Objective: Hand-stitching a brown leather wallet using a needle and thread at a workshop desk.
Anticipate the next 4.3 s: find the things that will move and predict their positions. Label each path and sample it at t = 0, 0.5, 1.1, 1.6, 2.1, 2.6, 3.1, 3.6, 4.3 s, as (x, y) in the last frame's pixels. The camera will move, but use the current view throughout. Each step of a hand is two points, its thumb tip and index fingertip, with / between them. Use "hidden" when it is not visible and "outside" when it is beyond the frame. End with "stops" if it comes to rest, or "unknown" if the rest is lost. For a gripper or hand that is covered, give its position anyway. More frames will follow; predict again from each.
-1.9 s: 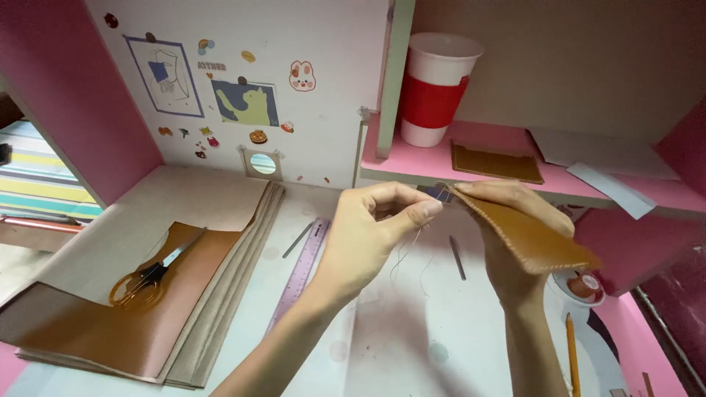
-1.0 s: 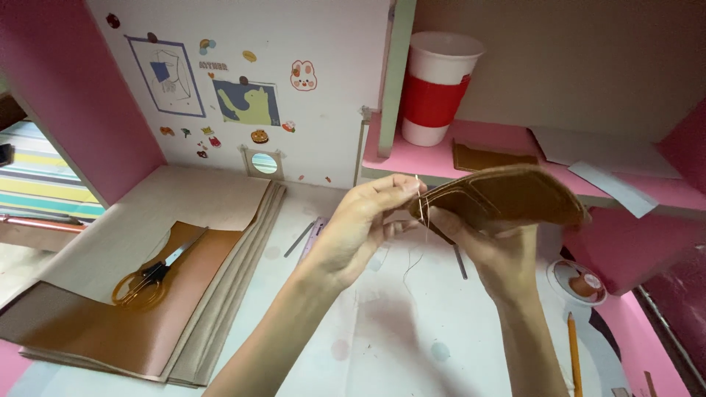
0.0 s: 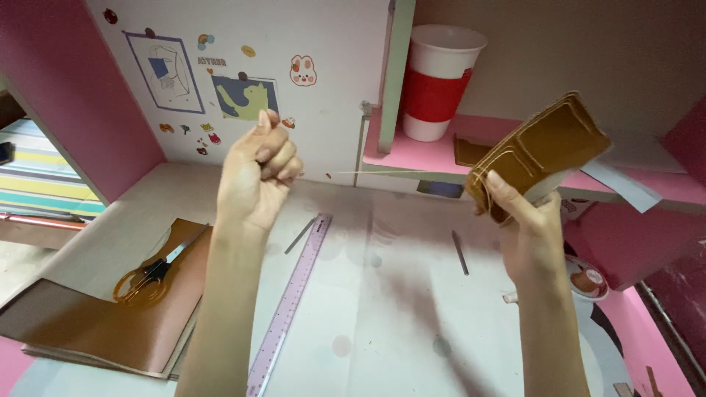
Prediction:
brown leather wallet: (537, 153) (637, 147) (681, 166) (656, 152) (529, 155) (492, 165) stops
sewing needle with thread: (266, 110) (202, 106) (111, 120) (150, 116) (338, 139) (416, 187) (424, 190) (423, 196) (415, 195)
left hand: (264, 117)/(273, 116) (201, 113)/(207, 116) (112, 124)/(121, 129) (147, 133)/(153, 121) (341, 139)/(350, 128) (407, 180)/(413, 182) (414, 183)/(420, 185) (411, 186)/(419, 189) (403, 193)/(410, 172)
right hand: (487, 177)/(495, 164) (594, 160)/(585, 174) (680, 162)/(666, 172) (633, 155)/(626, 165) (485, 172)/(493, 160) (444, 194)/(451, 184) (443, 193)/(450, 185) (430, 197)/(442, 186) (435, 195)/(446, 179)

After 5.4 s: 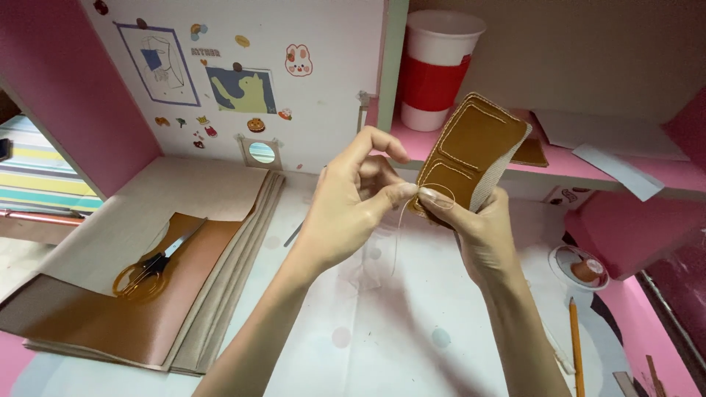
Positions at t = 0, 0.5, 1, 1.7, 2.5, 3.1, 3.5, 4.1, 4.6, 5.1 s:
brown leather wallet: (472, 157) (478, 154) (473, 157) (476, 159) (636, 147) (657, 158) (548, 163) (496, 163) (499, 157) (479, 163)
sewing needle with thread: (418, 190) (428, 190) (411, 191) (429, 190) (265, 100) (212, 99) (397, 154) (421, 170) (376, 143) (375, 145)
left hand: (409, 190)/(408, 161) (429, 192)/(413, 197) (392, 181)/(411, 176) (424, 178)/(419, 195) (263, 99)/(261, 111) (213, 101)/(213, 99) (388, 153)/(395, 156) (415, 174)/(419, 179) (373, 153)/(371, 156) (365, 149)/(364, 153)
right hand: (415, 195)/(425, 179) (429, 189)/(433, 185) (426, 193)/(432, 184) (430, 193)/(438, 173) (567, 140)/(630, 134) (608, 145)/(628, 133) (488, 163)/(488, 147) (435, 181)/(446, 167) (454, 181)/(458, 163) (442, 185)/(441, 167)

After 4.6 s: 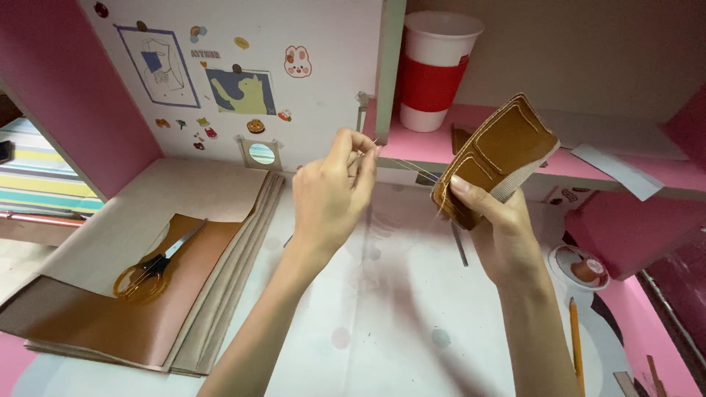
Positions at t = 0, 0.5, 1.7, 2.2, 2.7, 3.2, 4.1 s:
brown leather wallet: (496, 158) (477, 164) (531, 152) (543, 148) (543, 148) (524, 153) (511, 176)
sewing needle with thread: (374, 144) (373, 146) (490, 263) (470, 350) (444, 286) (419, 182) (423, 181)
left hand: (371, 154)/(369, 157) (363, 150)/(362, 154) (485, 267)/(489, 256) (463, 351)/(461, 355) (447, 294)/(435, 270) (404, 181)/(408, 190) (415, 191)/(423, 184)
right hand: (452, 181)/(456, 163) (440, 186)/(439, 167) (467, 166)/(500, 146) (487, 156)/(507, 153) (494, 150)/(493, 154) (459, 167)/(476, 165) (443, 172)/(460, 179)

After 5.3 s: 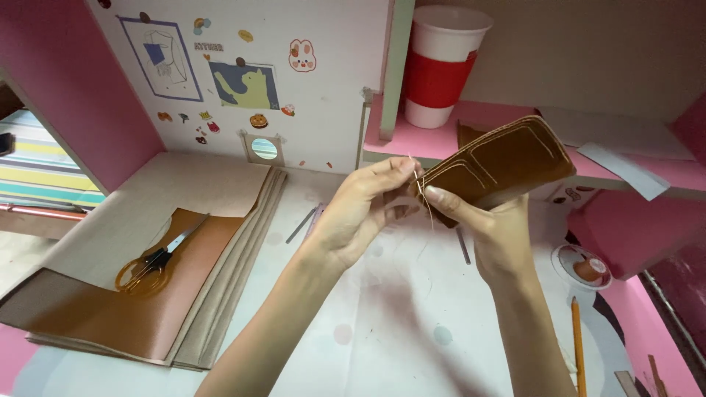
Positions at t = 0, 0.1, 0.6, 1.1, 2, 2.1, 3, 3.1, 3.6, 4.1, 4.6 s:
brown leather wallet: (496, 167) (491, 167) (521, 144) (601, 137) (686, 154) (677, 148) (518, 142) (513, 144) (500, 148) stops
sewing needle with thread: (415, 171) (402, 161) (304, 101) (244, 93) (124, 107) (148, 102) (404, 155) (422, 164) (435, 174) (435, 174) (435, 182)
left hand: (414, 163)/(419, 172) (399, 155)/(418, 162) (304, 119)/(308, 110) (238, 102)/(247, 103) (117, 113)/(135, 116) (142, 106)/(155, 106) (400, 155)/(405, 153) (414, 170)/(418, 164) (424, 174)/(432, 171) (421, 176)/(431, 172) (422, 182)/(434, 180)
right hand: (424, 188)/(435, 184) (423, 190)/(433, 184) (469, 171)/(477, 160) (559, 154)/(550, 152) (676, 151)/(673, 159) (661, 148)/(661, 156) (475, 170)/(477, 165) (468, 171)/(468, 163) (457, 175)/(457, 168) (456, 176)/(456, 169) (448, 184)/(453, 169)

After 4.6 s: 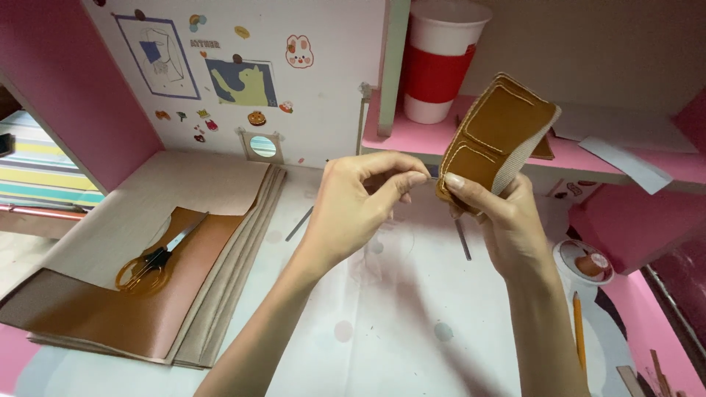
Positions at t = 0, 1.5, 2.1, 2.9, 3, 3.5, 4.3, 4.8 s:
brown leather wallet: (496, 140) (484, 140) (480, 140) (544, 131) (556, 127) (625, 123) (656, 145) (619, 145)
sewing needle with thread: (434, 178) (423, 179) (427, 181) (394, 139) (389, 133) (301, 111) (157, 106) (299, 106)
left hand: (420, 178)/(432, 176) (415, 165)/(395, 168) (425, 180)/(427, 180) (392, 144)/(396, 151) (385, 141)/(386, 150) (300, 114)/(301, 122) (150, 112)/(161, 118) (299, 112)/(302, 109)
right hand: (447, 180)/(452, 165) (441, 179)/(443, 174) (433, 180)/(441, 186) (488, 153)/(490, 151) (499, 148)/(504, 156) (557, 137)/(570, 145) (615, 135)/(615, 142) (547, 147)/(529, 134)

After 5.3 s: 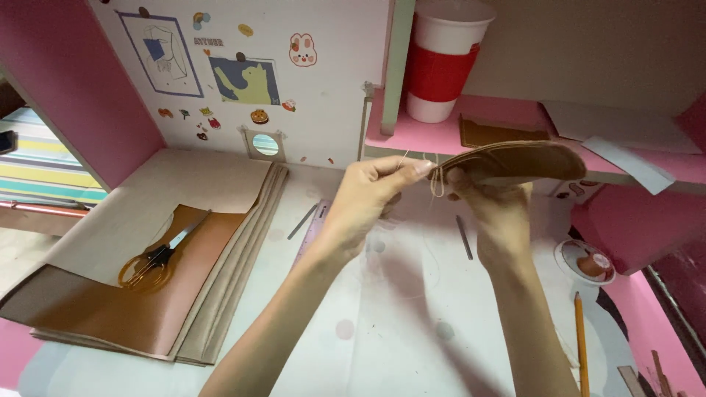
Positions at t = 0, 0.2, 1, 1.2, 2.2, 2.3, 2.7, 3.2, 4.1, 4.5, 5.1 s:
brown leather wallet: (510, 164) (504, 161) (492, 144) (498, 141) (493, 145) (500, 142) (521, 140) (556, 132) (558, 134) (539, 146) (524, 173)
sewing needle with thread: (434, 165) (429, 165) (393, 151) (395, 139) (427, 164) (425, 165) (434, 171) (394, 171) (398, 168) (441, 170) (438, 170)
left hand: (427, 167)/(432, 169) (425, 166)/(431, 165) (390, 155)/(382, 155) (394, 141)/(383, 140) (422, 163)/(429, 167) (421, 164)/(427, 164) (436, 191)/(436, 198) (397, 179)/(386, 197) (398, 162)/(422, 154) (433, 182)/(438, 182) (428, 182)/(435, 182)
right hand: (448, 169)/(459, 161) (442, 171)/(450, 167) (456, 167)/(454, 162) (452, 164)/(453, 158) (440, 170)/(443, 169) (444, 167)/(448, 165) (452, 158)/(468, 153) (488, 144)/(515, 143) (489, 147)/(490, 147) (462, 158)/(470, 164) (458, 165)/(467, 163)

